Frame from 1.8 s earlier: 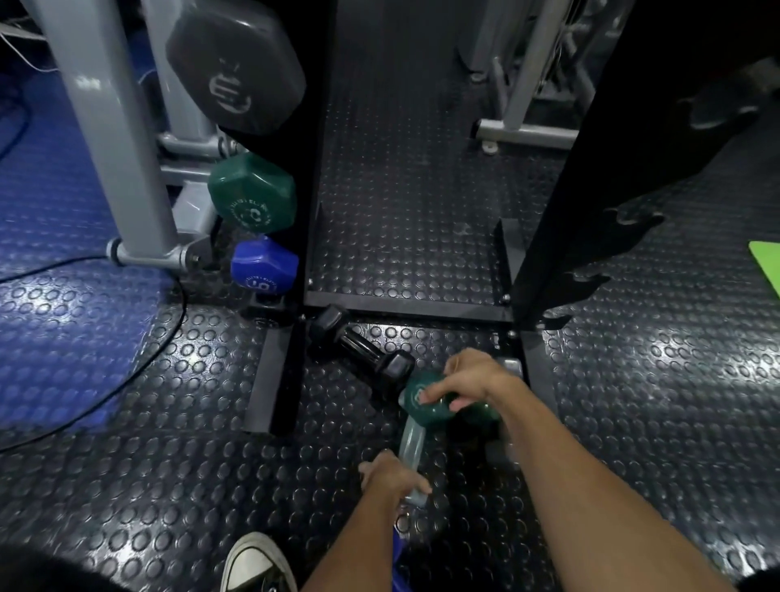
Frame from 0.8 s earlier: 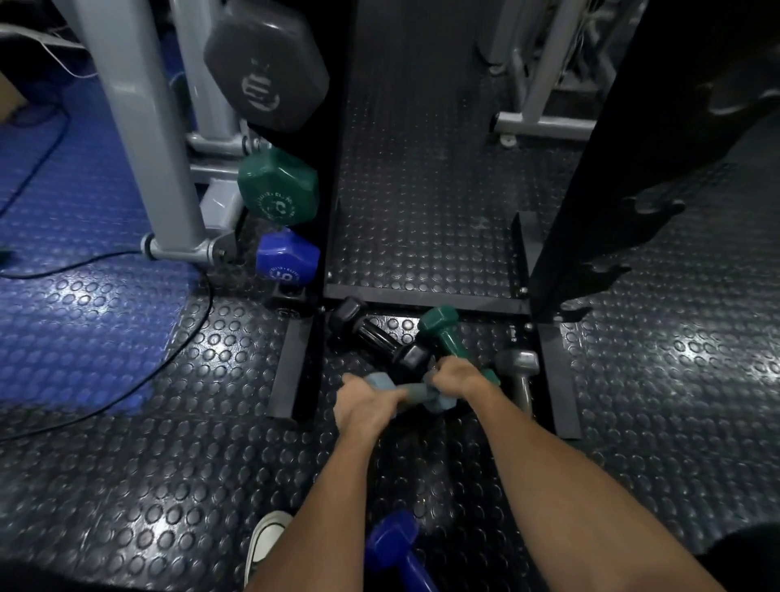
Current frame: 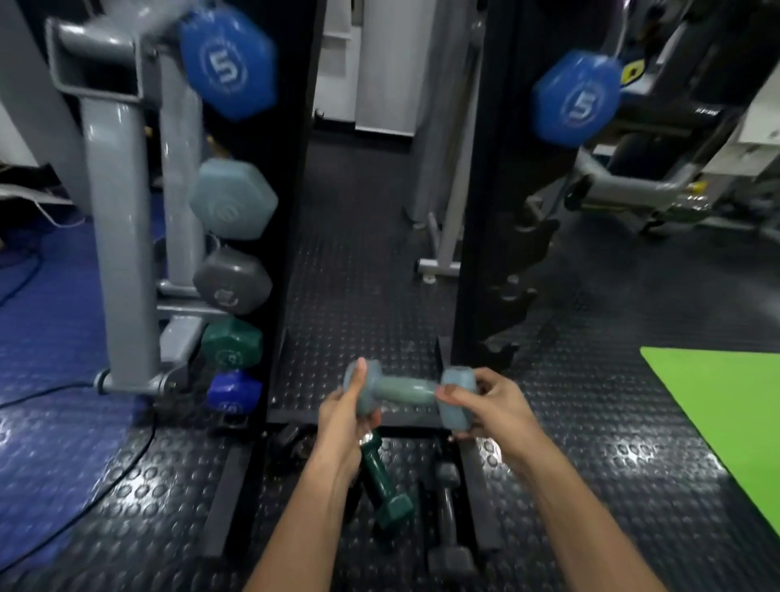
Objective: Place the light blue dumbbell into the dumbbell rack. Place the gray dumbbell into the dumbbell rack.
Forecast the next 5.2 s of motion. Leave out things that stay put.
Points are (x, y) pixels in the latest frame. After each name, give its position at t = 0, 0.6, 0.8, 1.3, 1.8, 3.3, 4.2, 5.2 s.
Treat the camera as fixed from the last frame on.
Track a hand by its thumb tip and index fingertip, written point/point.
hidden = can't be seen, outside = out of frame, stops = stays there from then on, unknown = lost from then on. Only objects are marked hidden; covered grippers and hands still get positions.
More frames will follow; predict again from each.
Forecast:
light blue dumbbell: (408, 391) (491, 428) (501, 421) (597, 356) (614, 201) (538, 216) (539, 222) (539, 222)
gray dumbbell: (447, 519) hidden hidden hidden hidden hidden (447, 517) (471, 467)
left hand: (366, 368)/(373, 387) (493, 347)/(468, 369) (512, 342)/(484, 361) (556, 409)/(529, 375) (641, 241)/(575, 248) (519, 231)/(514, 248) (393, 479)/(397, 482) (487, 492)/(466, 492)
right hand: (435, 397)/(449, 387) (482, 417)/(478, 417) (481, 417)/(486, 417) (589, 336)/(569, 354) (590, 183)/(597, 203) (550, 185)/(543, 186) (444, 485)/(452, 495) (457, 454)/(463, 459)

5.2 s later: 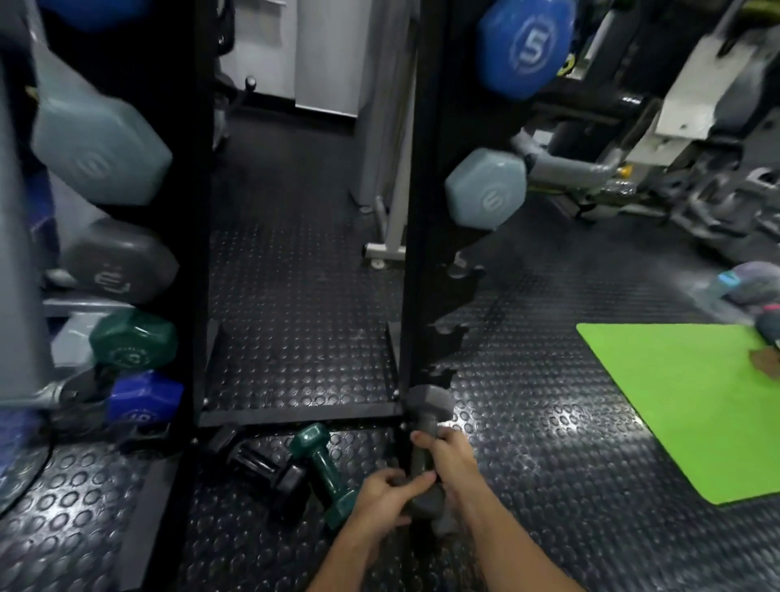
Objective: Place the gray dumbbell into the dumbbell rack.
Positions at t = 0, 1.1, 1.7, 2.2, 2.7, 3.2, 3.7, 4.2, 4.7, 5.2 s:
gray dumbbell: (424, 454) (526, 250) (494, 264) (468, 273) stops
dark green dumbbell: (325, 474) (325, 474) (325, 474) (325, 474) (325, 474) (325, 474) (325, 474) (325, 474) (325, 474) (310, 467)
left hand: (441, 480)/(420, 482) (533, 269)/(514, 287) (488, 257)/(495, 272) (440, 285)/(480, 295) (442, 268)/(470, 302) (441, 274)/(465, 299) (394, 341)/(399, 360) (296, 445)/(308, 463) (272, 454)/(282, 470) (269, 458)/(280, 471)
right hand: (410, 443)/(416, 447) (511, 235)/(511, 249) (490, 235)/(482, 234) (479, 257)/(472, 239) (476, 242)/(466, 246) (498, 238)/(479, 245) (467, 342)/(459, 351) (363, 456)/(362, 467) (329, 452)/(328, 466) (313, 462)/(321, 466)

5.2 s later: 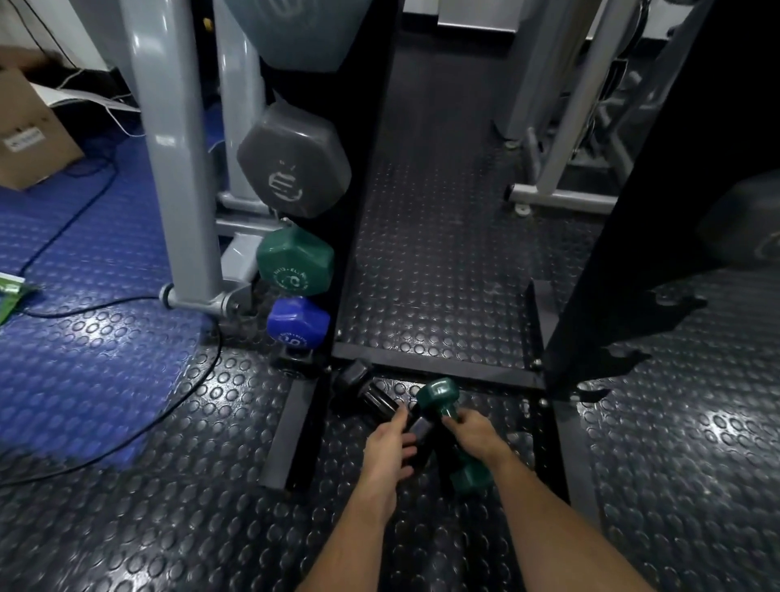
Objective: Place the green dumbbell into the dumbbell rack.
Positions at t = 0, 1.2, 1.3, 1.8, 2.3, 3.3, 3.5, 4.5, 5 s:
dark green dumbbell: (453, 433) (723, 486) (779, 476) outside (774, 302) (697, 308) (687, 310) stops
left hand: (404, 408)/(412, 423) (679, 519)/(640, 523) (736, 516)/(695, 518) outside/(740, 351) (726, 295)/(721, 312) (632, 297)/(653, 322) (588, 322)/(599, 344) (411, 518)/(400, 533) outside
right hand: (441, 420)/(447, 425) (650, 435)/(643, 452) (692, 421)/(682, 437) (747, 263)/(762, 287) (723, 260)/(724, 260) (724, 278)/(712, 276) (697, 351)/(680, 357) outside outside

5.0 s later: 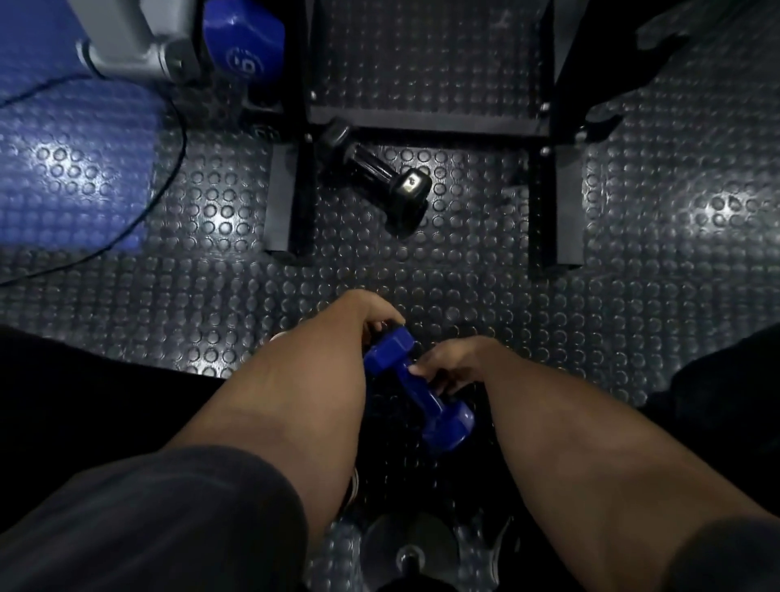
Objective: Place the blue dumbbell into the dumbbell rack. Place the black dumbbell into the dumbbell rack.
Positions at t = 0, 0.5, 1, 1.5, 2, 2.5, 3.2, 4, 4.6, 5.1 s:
dark blue dumbbell: (419, 391) (428, 376) (522, 285) (705, 136) outside (717, 28) (655, 59) (662, 54) stops
left hand: (406, 321)/(383, 334) (429, 331)/(398, 337) (529, 195)/(508, 223) (677, 129)/(650, 161) (766, 29)/(730, 65) (719, 17)/(687, 52) (615, 58)/(633, 80) (483, 129)/(495, 138) (387, 182)/(388, 198) (434, 211)/(428, 216)
right hand: (412, 374)/(416, 378) (420, 369)/(414, 364) (515, 275)/(505, 285) (710, 115)/(693, 140) outside outside outside/(682, 0) (545, 176)/(547, 198) (352, 124)/(354, 102) (368, 183)/(357, 119)

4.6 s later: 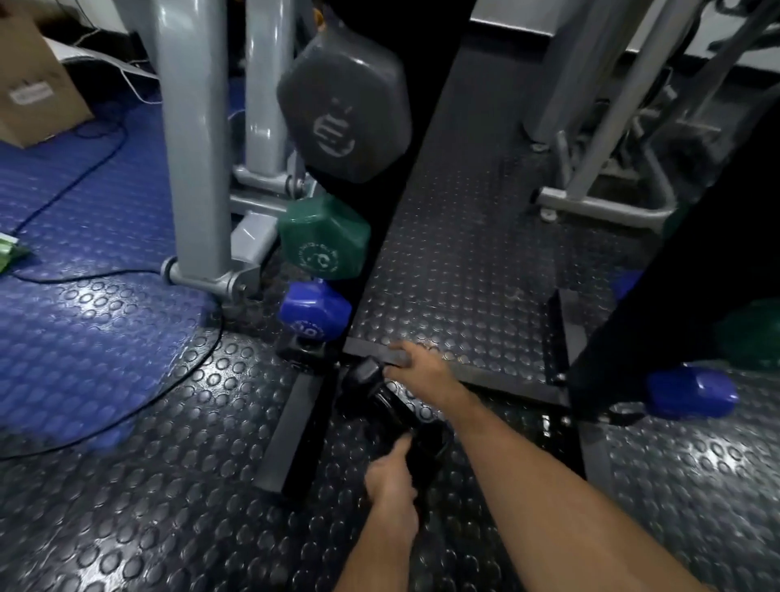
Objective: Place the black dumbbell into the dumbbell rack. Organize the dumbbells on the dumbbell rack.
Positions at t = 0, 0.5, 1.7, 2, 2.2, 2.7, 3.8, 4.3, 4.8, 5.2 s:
black dumbbell: (394, 414) (400, 425) (720, 449) (712, 416) (706, 423) (672, 431) (667, 432) hidden hidden hidden
left hand: (410, 436)/(409, 456) (456, 477)/(446, 475) (730, 490)/(676, 472) (697, 439)/(667, 433) (676, 420)/(671, 424) (645, 418)/(669, 425) unknown
right hand: (385, 373)/(389, 351) (387, 424)/(387, 360) (679, 420)/(692, 429) (668, 379)/(686, 390) (658, 363)/(677, 374) (661, 384)/(646, 366) unknown

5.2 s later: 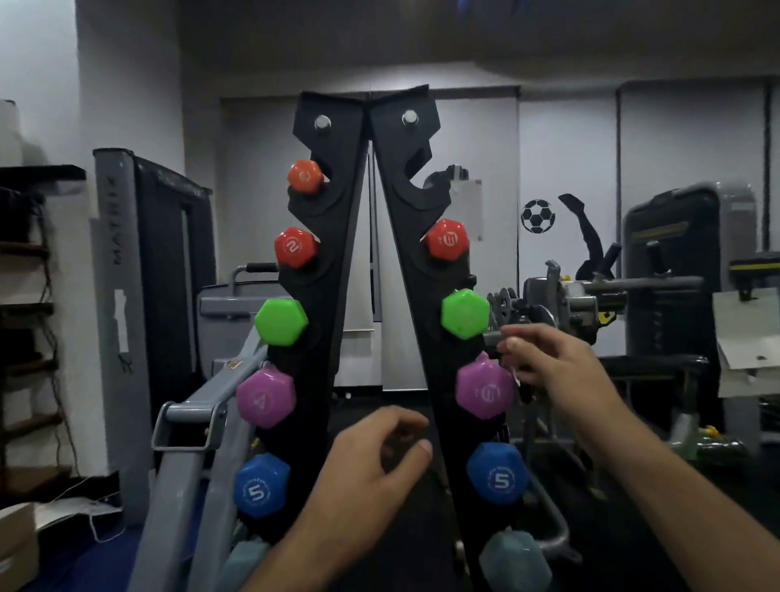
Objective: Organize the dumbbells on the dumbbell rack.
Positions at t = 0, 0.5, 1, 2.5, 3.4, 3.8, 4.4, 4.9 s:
black A-frame dumbbell rack: (453, 433) (453, 433) (453, 433) (396, 507) (411, 505) (418, 509) (414, 498) (413, 503)
left hand: (428, 443)/(432, 425) (453, 289)/(449, 278) (439, 258)/(405, 239) (423, 301)/(418, 268) (431, 286)/(421, 268) (424, 301)/(417, 260) (422, 304)/(417, 263) (420, 307)/(409, 275)
right hand: (510, 341)/(499, 331) (479, 297)/(470, 291) (480, 311)/(471, 304) (471, 375)/(455, 380) (465, 373)/(454, 377) (462, 376)/(462, 377) (468, 356)/(449, 346) (462, 361)/(444, 362)

